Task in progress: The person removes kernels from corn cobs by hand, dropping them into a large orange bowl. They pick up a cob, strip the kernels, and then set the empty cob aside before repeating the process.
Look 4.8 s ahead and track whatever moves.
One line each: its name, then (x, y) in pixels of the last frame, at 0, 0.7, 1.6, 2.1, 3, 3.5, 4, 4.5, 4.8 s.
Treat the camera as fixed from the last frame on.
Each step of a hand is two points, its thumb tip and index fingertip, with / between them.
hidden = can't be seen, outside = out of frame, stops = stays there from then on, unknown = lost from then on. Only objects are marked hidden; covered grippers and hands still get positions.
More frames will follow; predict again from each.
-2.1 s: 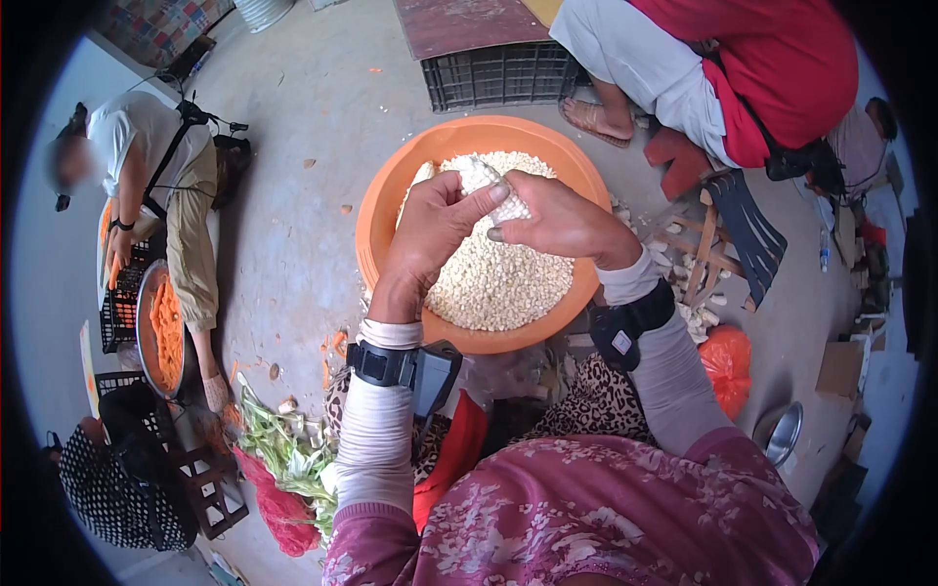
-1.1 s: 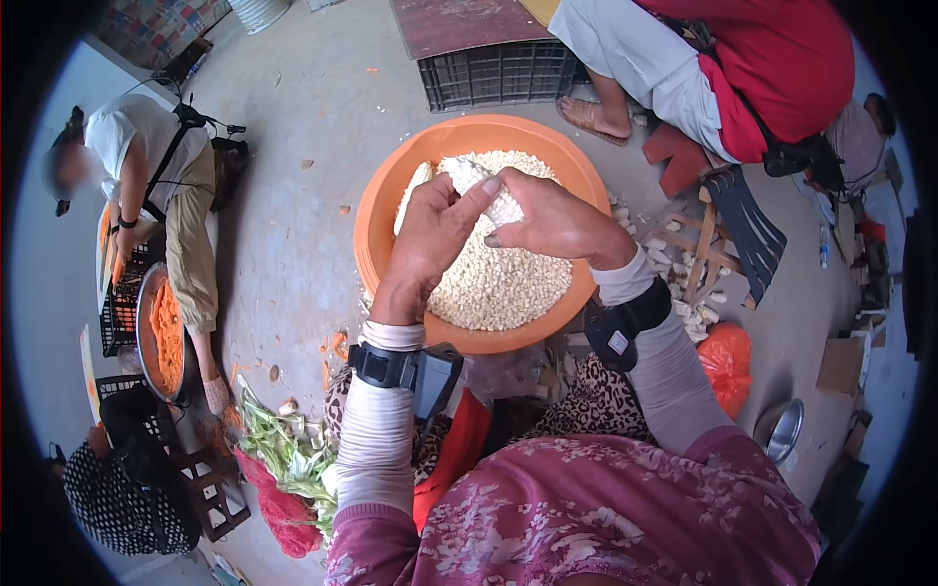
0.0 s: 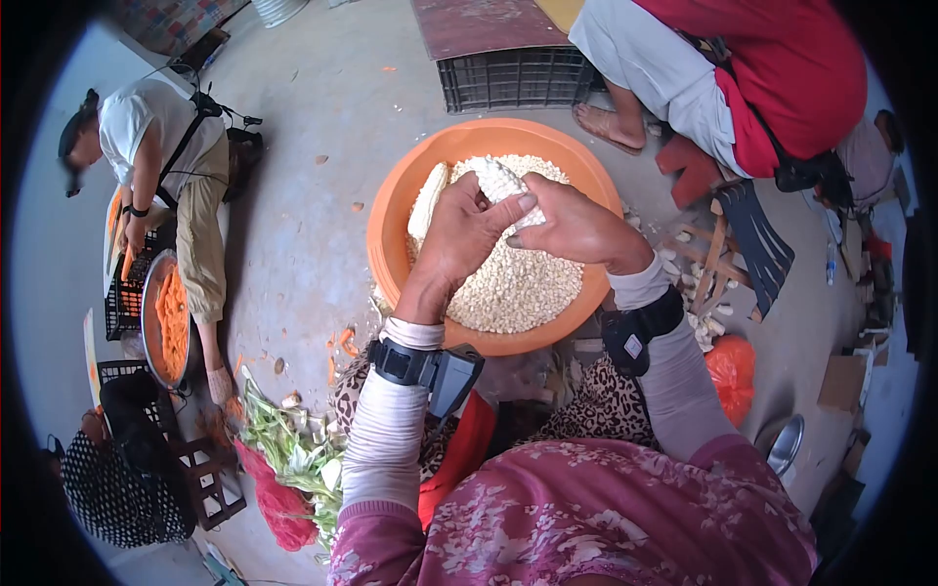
left hand: (522, 201)/(512, 190) (521, 209)/(516, 192) (492, 173)/(496, 198) (496, 177)/(499, 205) (495, 189)/(503, 202) (498, 197)/(508, 198) (500, 171)/(515, 188) (507, 167)/(509, 193) (506, 176)/(508, 202)

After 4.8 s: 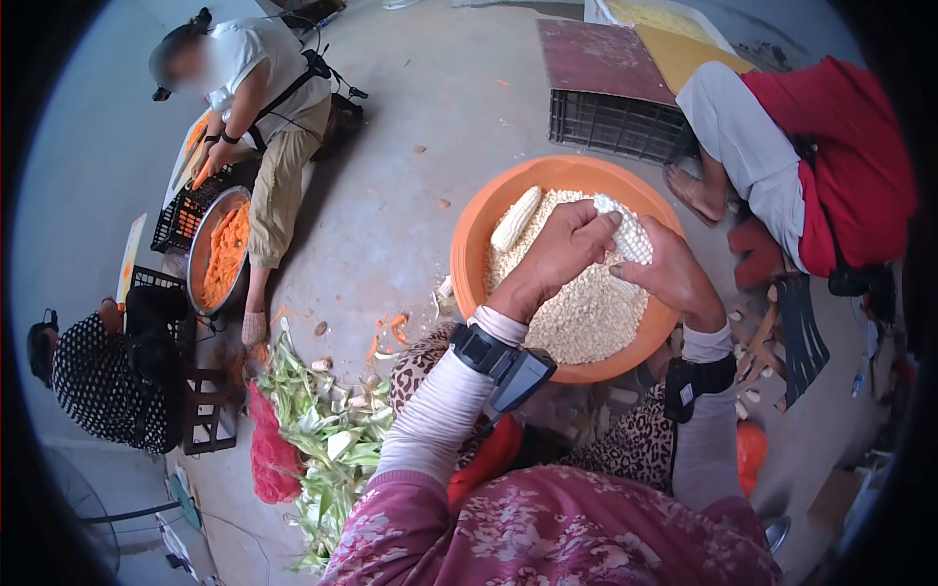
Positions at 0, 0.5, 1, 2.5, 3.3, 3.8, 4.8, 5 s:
left hand: (620, 217)/(614, 240) (604, 226)/(607, 234) (597, 234)/(598, 236) (616, 215)/(613, 235) (613, 213)/(612, 228) (606, 191)/(616, 213) (633, 225)/(621, 236) (631, 220)/(617, 236)
right hand: (618, 270)/(630, 240) (615, 267)/(628, 233) (613, 265)/(628, 238) (618, 265)/(631, 229) (614, 266)/(629, 233) (618, 259)/(629, 215) (616, 265)/(627, 230) (617, 262)/(629, 232)

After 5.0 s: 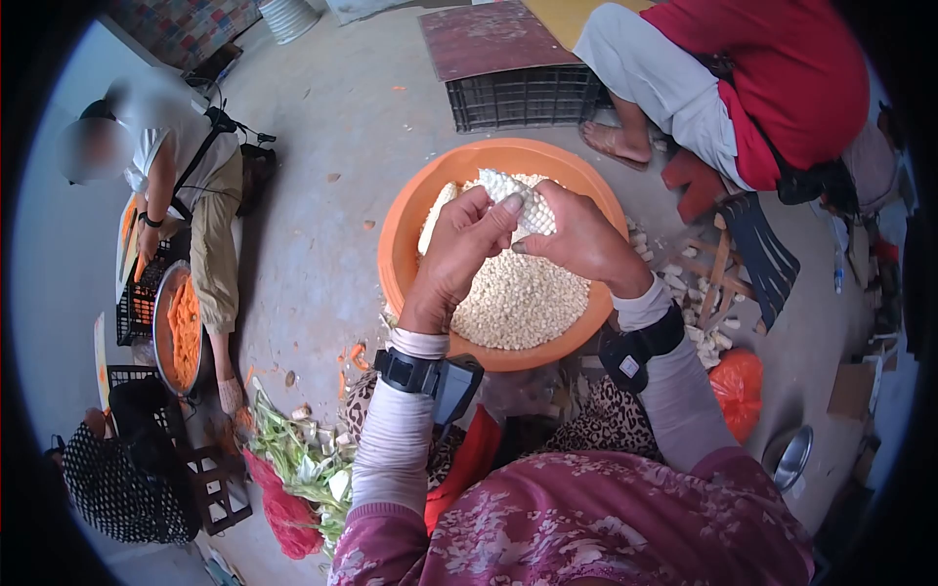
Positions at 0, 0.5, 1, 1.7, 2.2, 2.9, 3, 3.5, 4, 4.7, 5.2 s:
left hand: (519, 197)/(511, 218) (517, 199)/(509, 224) (532, 203)/(529, 207) (531, 203)/(532, 208) (529, 207)/(535, 205) (541, 213)/(540, 209) (542, 218)/(541, 216) (548, 215)/(538, 198) (536, 207)/(542, 206) (516, 192)/(526, 214) (530, 219)/(527, 204)
right hand: (522, 244)/(530, 207) (524, 248)/(533, 206) (522, 246)/(533, 209) (521, 250)/(527, 211) (528, 251)/(524, 217) (532, 255)/(517, 217) (539, 256)/(530, 222) (529, 255)/(521, 210) (531, 242)/(524, 200) stops

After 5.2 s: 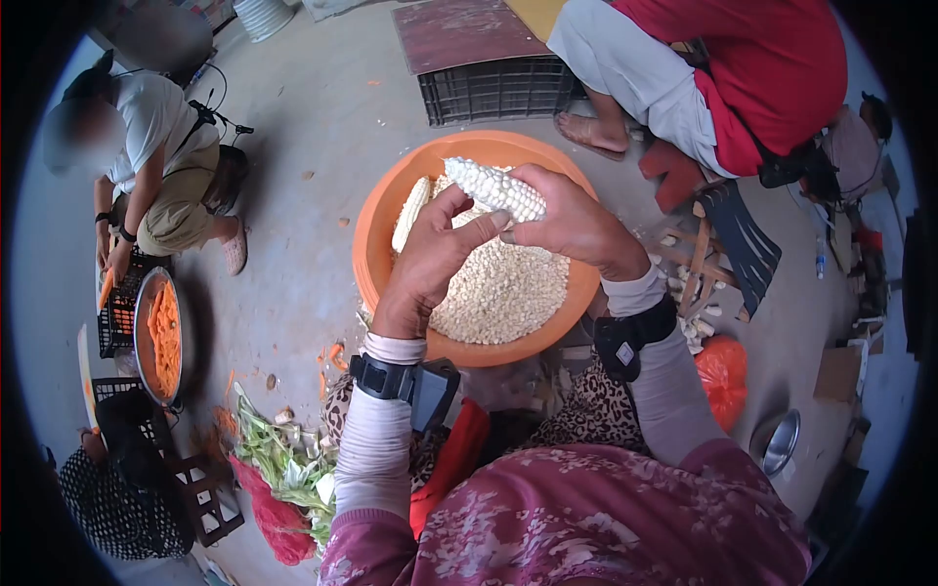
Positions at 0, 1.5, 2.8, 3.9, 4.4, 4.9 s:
left hand: (503, 211)/(500, 196) (492, 191)/(482, 210) (459, 172)/(469, 207) (474, 191)/(478, 214) (459, 188)/(471, 202) (454, 203)/(460, 209)
right hand: (512, 234)/(501, 188) (507, 224)/(512, 184) (513, 222)/(515, 185) (515, 223)/(519, 183) (522, 212)/(522, 178) (531, 220)/(513, 178)

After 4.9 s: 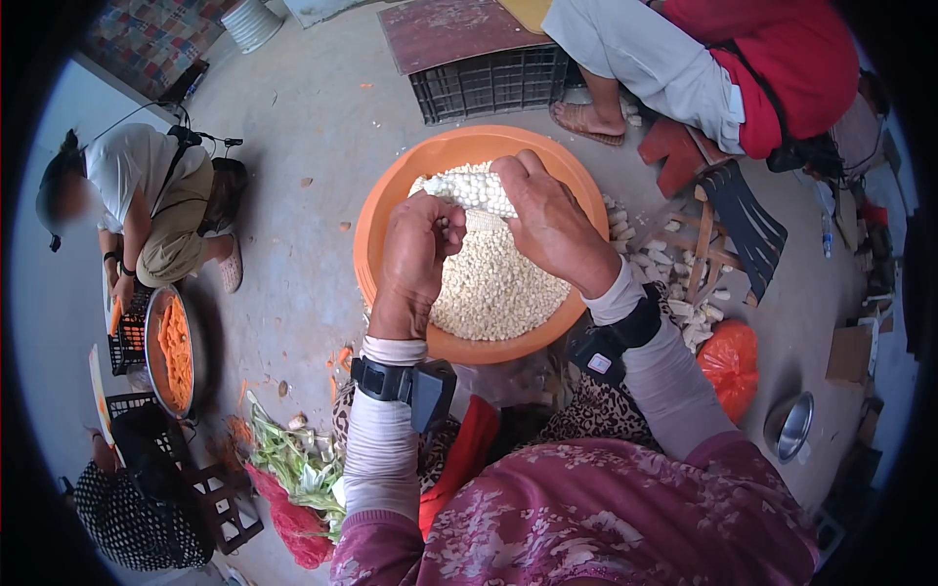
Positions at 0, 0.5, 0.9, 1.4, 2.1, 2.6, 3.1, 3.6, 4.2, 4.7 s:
partly shelled white corn cob: (473, 192) (472, 193) (471, 191) (478, 189) (481, 179) (460, 186) (511, 192) (522, 188) stops
left hand: (444, 204)/(451, 210) (440, 201)/(449, 208) (453, 212)/(452, 210) (475, 187)/(472, 209) (474, 200)/(476, 196) (434, 172)/(468, 172) (455, 174)/(498, 192) (500, 193)/(523, 231) (499, 212)/(538, 241) (482, 202)/(519, 233)
right hand: (524, 217)/(502, 175) (521, 219)/(504, 180) (516, 220)/(505, 178) (502, 225)/(504, 181) (502, 221)/(503, 172) (488, 210)/(489, 184) (513, 145)/(490, 150) (525, 135)/(504, 146) (517, 142)/(502, 153) (521, 136)/(497, 147)

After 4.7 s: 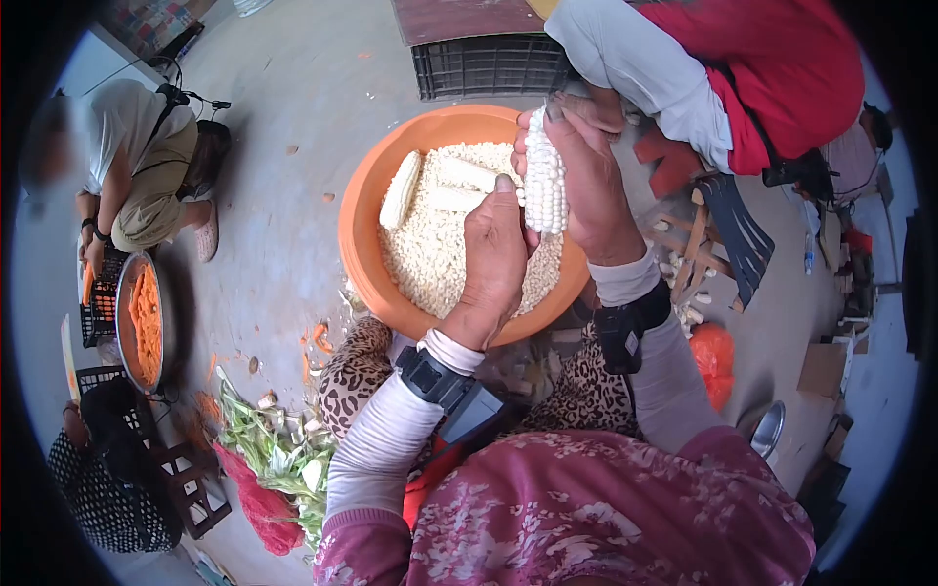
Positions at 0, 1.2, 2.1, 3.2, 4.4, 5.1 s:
partly shelled white corn cob: (545, 173) (553, 176) (556, 176) (522, 164) (543, 169) (538, 175)
left hand: (501, 177)/(534, 213) (514, 163)/(537, 208) (519, 180)/(533, 216) (474, 151)/(521, 167) (515, 157)/(546, 202) (493, 165)/(526, 205)

